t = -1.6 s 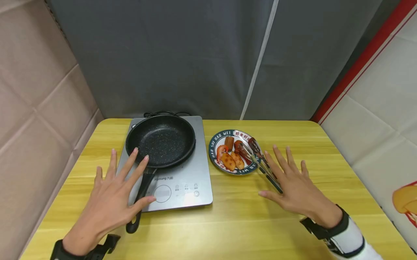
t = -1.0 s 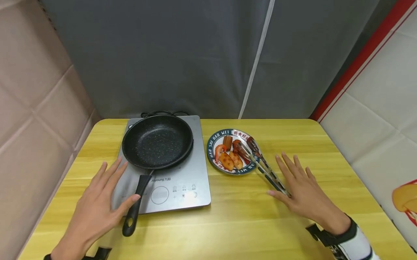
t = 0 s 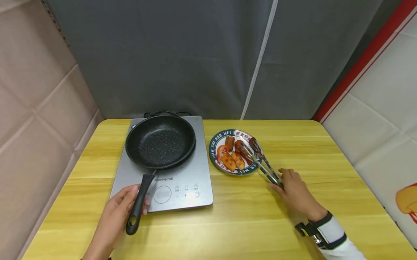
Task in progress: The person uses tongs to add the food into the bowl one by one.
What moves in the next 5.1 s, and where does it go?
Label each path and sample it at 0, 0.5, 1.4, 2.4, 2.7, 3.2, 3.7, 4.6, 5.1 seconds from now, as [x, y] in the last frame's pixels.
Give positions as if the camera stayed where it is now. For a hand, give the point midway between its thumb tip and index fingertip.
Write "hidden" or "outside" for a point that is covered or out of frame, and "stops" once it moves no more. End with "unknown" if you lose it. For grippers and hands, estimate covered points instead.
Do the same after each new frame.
metal tongs: [263, 164] [262, 163] [265, 166] [266, 167] [267, 166] [265, 156] [243, 140] [193, 135] [183, 133]
dark red chicken drumstick: [246, 155] [246, 155] [246, 155] [246, 155] [247, 154] [246, 146] [223, 129] [174, 130] [167, 130]
left hand: [137, 188] [147, 188] stops
right hand: [276, 179] [275, 181] [279, 179] [277, 179] [280, 178] [279, 170] [256, 151] [206, 146] [196, 142]

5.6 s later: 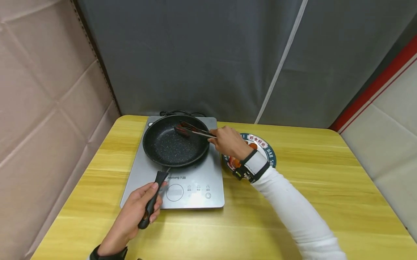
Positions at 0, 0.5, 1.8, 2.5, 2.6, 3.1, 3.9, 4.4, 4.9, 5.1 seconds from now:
metal tongs: [197, 131] [198, 132] [257, 143] [268, 155] [267, 156] [267, 158] [268, 157] [269, 154] [265, 148] [262, 144]
right hand: [208, 138] [208, 137] [268, 154] [277, 173] [277, 175] [277, 174] [278, 170] [281, 165] [277, 159] [273, 156]

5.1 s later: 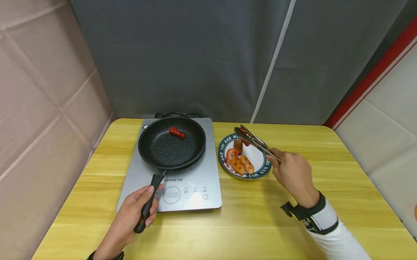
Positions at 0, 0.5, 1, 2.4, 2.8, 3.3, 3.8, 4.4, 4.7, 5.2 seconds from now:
metal tongs: [257, 144] [228, 135] [196, 138] [177, 139] [178, 138] [185, 130] [183, 139] [180, 139] [180, 139] [183, 136]
orange-red chicken drumstick: [246, 138] [215, 129] [181, 132] [165, 133] [165, 134] [162, 141] [162, 141] [165, 135] stops
right hand: [269, 155] [241, 146] [212, 150] [187, 147] [187, 146] [195, 137] [192, 144] [191, 148] [193, 148] [192, 142]

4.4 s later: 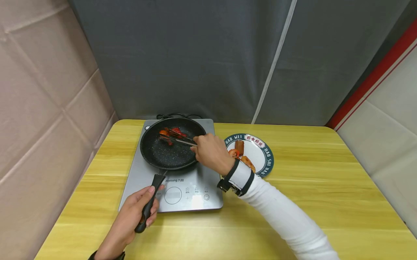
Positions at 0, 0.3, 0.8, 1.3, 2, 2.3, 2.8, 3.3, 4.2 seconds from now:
metal tongs: [181, 139] [181, 139] [184, 137] [218, 130] [261, 157] [269, 165] [261, 155] [253, 152] [255, 153]
right hand: [192, 148] [194, 149] [193, 142] [229, 139] [274, 169] [281, 174] [271, 166] [261, 166] [265, 165]

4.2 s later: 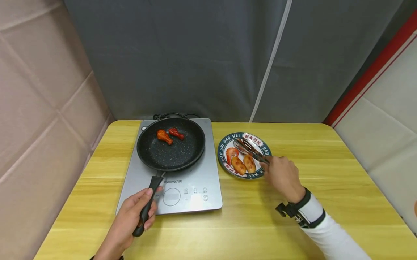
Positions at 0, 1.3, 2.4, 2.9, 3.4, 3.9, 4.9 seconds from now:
metal tongs: [254, 152] [244, 138] [202, 145] [200, 148] [199, 147] [199, 148] [247, 141]
brown rectangular rib piece: [242, 144] [228, 130] [187, 137] [187, 142] stops
right hand: [264, 164] [256, 148] [215, 155] [213, 159] [213, 159] [213, 158] [264, 154]

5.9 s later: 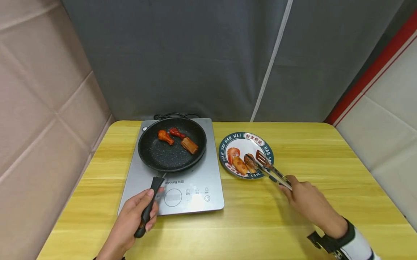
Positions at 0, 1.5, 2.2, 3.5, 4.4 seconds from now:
metal tongs: [271, 171] [271, 166] [259, 153] [200, 151] [195, 154]
golden grilled chicken wing: [250, 163] [252, 154] [234, 138] [181, 146] [180, 152]
right hand: [284, 184] [284, 174] [269, 161] [212, 162] [208, 166]

